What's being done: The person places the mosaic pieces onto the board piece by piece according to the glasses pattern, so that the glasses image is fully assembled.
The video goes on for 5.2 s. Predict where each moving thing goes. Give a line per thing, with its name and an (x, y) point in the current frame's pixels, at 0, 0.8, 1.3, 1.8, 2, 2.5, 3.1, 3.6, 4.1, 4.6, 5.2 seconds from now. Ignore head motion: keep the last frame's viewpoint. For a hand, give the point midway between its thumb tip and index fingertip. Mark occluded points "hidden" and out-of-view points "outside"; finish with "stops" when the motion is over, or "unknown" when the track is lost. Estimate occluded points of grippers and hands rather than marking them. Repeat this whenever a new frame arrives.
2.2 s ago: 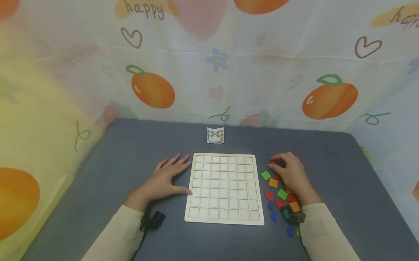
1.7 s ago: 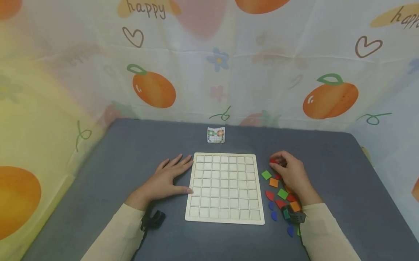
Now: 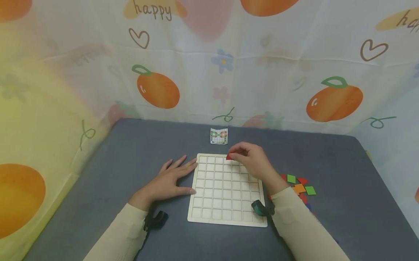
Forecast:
red quarter-circle mosaic piece: (229, 157) (205, 165) (202, 167) stops
right hand: (225, 155) (202, 162) (200, 164) (198, 159) (199, 158) (211, 151) (234, 152) (265, 152) (273, 157) (262, 173) (265, 171)

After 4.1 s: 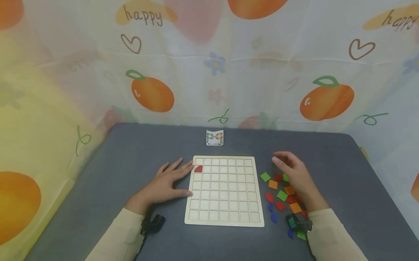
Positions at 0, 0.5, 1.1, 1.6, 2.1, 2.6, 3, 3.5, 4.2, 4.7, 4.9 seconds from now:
green square mosaic piece: (265, 177) (265, 176) (267, 173) (266, 164) (257, 166) (247, 170) (237, 171) (222, 166) (212, 164) (208, 168) (206, 169)
right hand: (268, 156) (258, 173) (260, 171) (261, 163) (254, 167) (244, 171) (234, 171) (219, 167) (208, 164) (203, 167) (202, 167)

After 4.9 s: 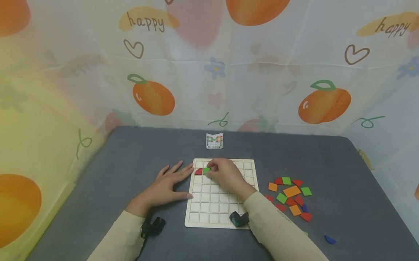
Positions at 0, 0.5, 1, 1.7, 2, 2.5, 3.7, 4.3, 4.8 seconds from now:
right hand: (203, 170) (203, 169) (202, 169) (211, 163) (218, 160) (237, 160) (284, 158) (295, 158) (295, 161)

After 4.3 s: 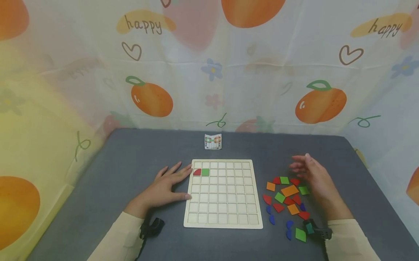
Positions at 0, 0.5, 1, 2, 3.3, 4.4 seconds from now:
red quarter-circle mosaic piece: (276, 181) (276, 181) (276, 181) (276, 181) (283, 175) (260, 176)
right hand: (292, 157) (293, 161) (286, 165) (271, 181) (275, 175) (254, 177)

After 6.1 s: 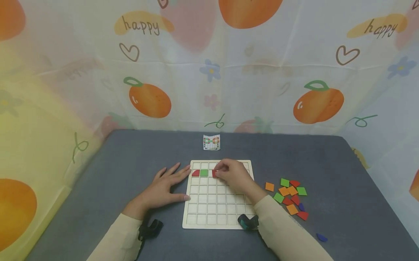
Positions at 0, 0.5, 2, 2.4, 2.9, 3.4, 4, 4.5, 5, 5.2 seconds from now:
right hand: (211, 172) (208, 171) (215, 165) (227, 162) (250, 161) (273, 163) (280, 172) (277, 181) (278, 175) (277, 173)

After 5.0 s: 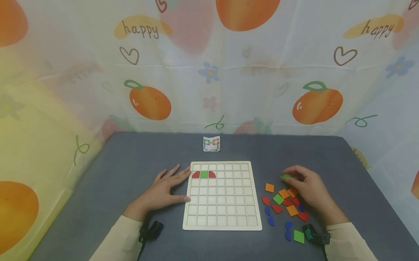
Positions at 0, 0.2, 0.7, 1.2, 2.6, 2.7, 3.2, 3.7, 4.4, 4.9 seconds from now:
green square mosaic piece: (285, 177) (281, 177) (270, 177) (255, 181) (205, 182) (203, 183) (198, 181) stops
right hand: (278, 175) (277, 174) (267, 175) (253, 181) (203, 182) (201, 182) (195, 181) (192, 180) (191, 181) (207, 170)

